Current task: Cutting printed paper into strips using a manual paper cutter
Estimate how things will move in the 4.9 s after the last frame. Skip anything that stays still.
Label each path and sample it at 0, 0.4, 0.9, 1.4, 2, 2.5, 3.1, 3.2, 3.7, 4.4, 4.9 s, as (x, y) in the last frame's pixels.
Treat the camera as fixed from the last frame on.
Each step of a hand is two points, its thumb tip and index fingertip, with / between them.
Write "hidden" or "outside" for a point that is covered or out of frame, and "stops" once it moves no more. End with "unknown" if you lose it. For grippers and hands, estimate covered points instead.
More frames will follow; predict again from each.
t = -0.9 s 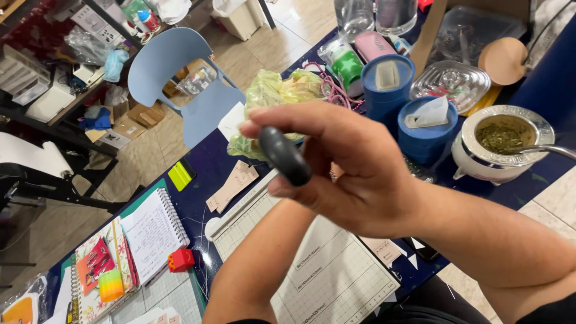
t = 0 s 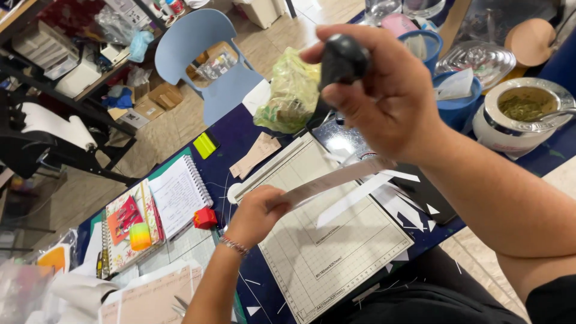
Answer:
black paper cutter blade arm: (337, 76) (336, 92) (343, 97) (343, 97) (343, 97) (343, 97) (343, 97) (343, 97) (343, 97) (406, 212) (396, 216)
bunch of pink printed strips: (328, 182) (321, 189) (273, 213) (269, 220) (266, 231) stops
single pink printed strip: hidden hidden hidden hidden (320, 232) (345, 217) (351, 209) (355, 210) (355, 195) (355, 188) (352, 187)
white paper offcuts: (373, 184) (373, 184) (346, 186) (396, 152) (383, 148) stops
left hand: (287, 206)/(287, 206) (310, 194)/(313, 194) (264, 258)/(262, 237) (255, 253)/(253, 236) (294, 258)/(294, 244) (367, 265)/(343, 226) (386, 268)/(357, 222) (386, 268)/(358, 223) (385, 251)/(355, 206) (385, 237)/(356, 193) (386, 235)/(354, 190)
right hand: (330, 92)/(325, 40) (355, 122)/(366, 45) (384, 185)/(343, 161) (412, 173)/(417, 137) (388, 201)/(380, 182) (394, 188)/(386, 164) (379, 207)/(367, 189) (348, 218)/(329, 199) (380, 141)/(389, 91) (503, 296)/(474, 262) (456, 273)/(439, 242)

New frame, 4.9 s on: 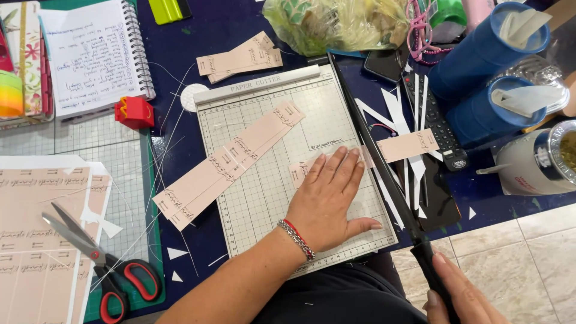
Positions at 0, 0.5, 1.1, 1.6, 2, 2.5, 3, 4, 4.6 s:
black paper cutter blade arm: (402, 212) (399, 209) (399, 209) (399, 210) (399, 210) (403, 209) (403, 210) (392, 209) (387, 210)
single pink printed strip: (364, 157) (363, 157) (363, 157) (364, 158) (363, 160) (363, 158) (363, 159) (350, 158) (314, 194)
right hand: (437, 290)/(437, 256) (431, 288)/(435, 256) (432, 288)/(434, 257) (433, 289)/(436, 259) (432, 290)/(437, 259) (436, 291)/(439, 261) (435, 291)/(438, 260) (434, 274)/(430, 239) (389, 167)/(380, 150)

